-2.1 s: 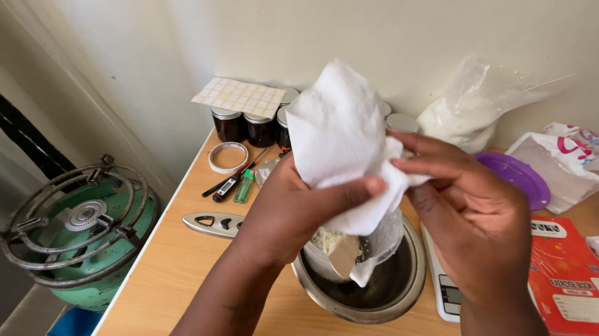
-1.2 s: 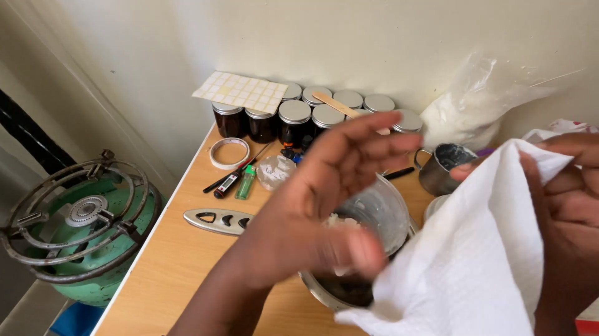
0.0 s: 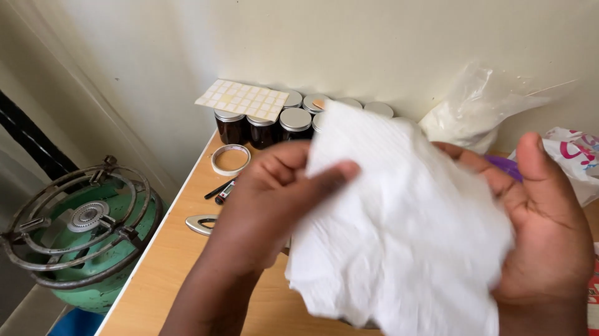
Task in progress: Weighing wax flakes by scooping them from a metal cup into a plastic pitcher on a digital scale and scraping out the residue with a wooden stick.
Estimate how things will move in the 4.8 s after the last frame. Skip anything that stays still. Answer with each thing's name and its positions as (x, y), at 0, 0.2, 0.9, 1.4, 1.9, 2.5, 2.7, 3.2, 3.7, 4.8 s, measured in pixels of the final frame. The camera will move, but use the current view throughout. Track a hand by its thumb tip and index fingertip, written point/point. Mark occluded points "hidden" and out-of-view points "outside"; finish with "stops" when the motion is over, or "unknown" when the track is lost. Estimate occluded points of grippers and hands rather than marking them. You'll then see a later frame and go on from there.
white paper towel: (398, 224) (376, 184) (440, 269) (403, 248) (419, 217) (385, 201) (419, 240) (482, 178) (589, 166) (561, 238)
clear plastic pitcher: (362, 246) (362, 246) (362, 246) (362, 246) (362, 246) (362, 246) (362, 246) (362, 246) (362, 246) (357, 202)
wooden stick: (349, 253) (349, 253) (349, 253) (349, 253) (349, 253) (349, 253) (349, 253) (349, 253) (349, 253) (318, 222)
left hand: (354, 174)/(353, 178) (334, 146)/(341, 144) (392, 248)/(390, 236) (412, 220)/(410, 203) (388, 222)/(367, 124) (401, 241)/(382, 249) (423, 278)/(426, 246) (460, 333)/(460, 264) (374, 233)/(346, 234) (312, 218)/(322, 200)
right hand: (530, 141)/(459, 135) (445, 197)/(432, 165) (497, 234)/(477, 240) (400, 252)/(394, 163) (460, 247)/(412, 197) (404, 237)/(377, 175) (443, 189)/(394, 194) (497, 147)/(480, 159) (590, 154)/(574, 140) (314, 267)/(316, 218)

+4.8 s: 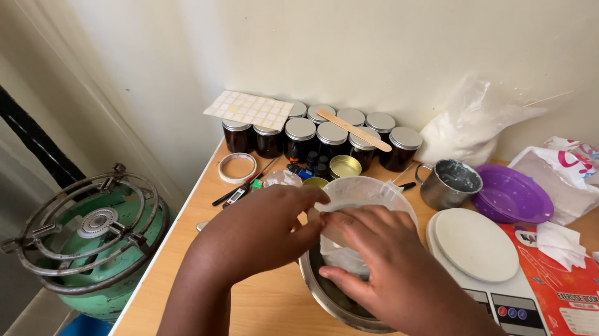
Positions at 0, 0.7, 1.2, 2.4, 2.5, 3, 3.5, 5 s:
clear plastic pitcher: (363, 207) (378, 230) (381, 236) (368, 246) (369, 251) (364, 259) (366, 257) (360, 262)
wooden stick: (326, 227) (398, 241) (395, 250) (386, 230) (383, 228) (384, 232) (394, 244) (376, 238)
left hand: (320, 223)/(328, 206) (351, 206)/(363, 183) (345, 182)/(337, 201) (353, 174)/(322, 201) (361, 183)/(334, 209) (366, 199)/(350, 219) (367, 199)/(343, 219) (366, 201)/(340, 223)
right hand: (322, 270)/(324, 223) (408, 255)/(386, 238) (382, 261)/(377, 243) (386, 245)/(377, 229) (376, 238)/(370, 226) (368, 232)/(364, 235) (397, 236)/(391, 250) (358, 232)/(359, 242)

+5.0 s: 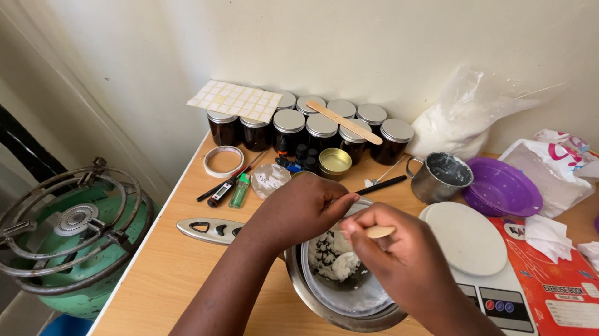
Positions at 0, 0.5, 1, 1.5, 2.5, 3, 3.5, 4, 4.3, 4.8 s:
wooden stick: (367, 237) (381, 251) (377, 261) (373, 242) (367, 256) (361, 242) (351, 261) (368, 242) (383, 227) (359, 254)
right hand: (347, 231)/(349, 240) (363, 251)/(360, 261) (360, 264)/(374, 281) (356, 239)/(360, 250) (360, 258)/(349, 265) (349, 243)/(348, 246) (344, 257)/(341, 263) (357, 243)/(352, 247) (377, 235)/(366, 232) (354, 262)/(348, 266)

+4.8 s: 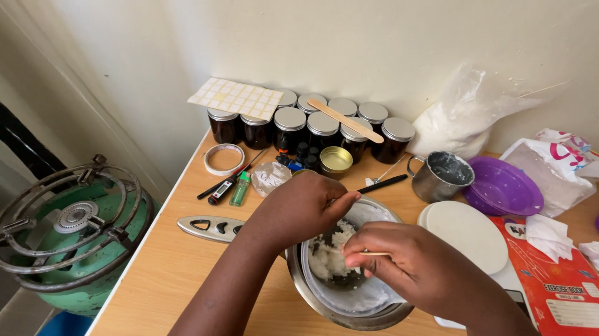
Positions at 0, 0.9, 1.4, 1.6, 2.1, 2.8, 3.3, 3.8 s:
wooden stick: (360, 253) (370, 264) (371, 241) (369, 254) (371, 245) (357, 250) (361, 258) (361, 246)
right hand: (356, 261)/(350, 265) (366, 268)/(361, 277) (369, 249)/(365, 253) (363, 257)/(351, 258) (358, 243)/(364, 259) (356, 230)/(355, 245) (363, 246)/(352, 246) (353, 238)/(358, 251)

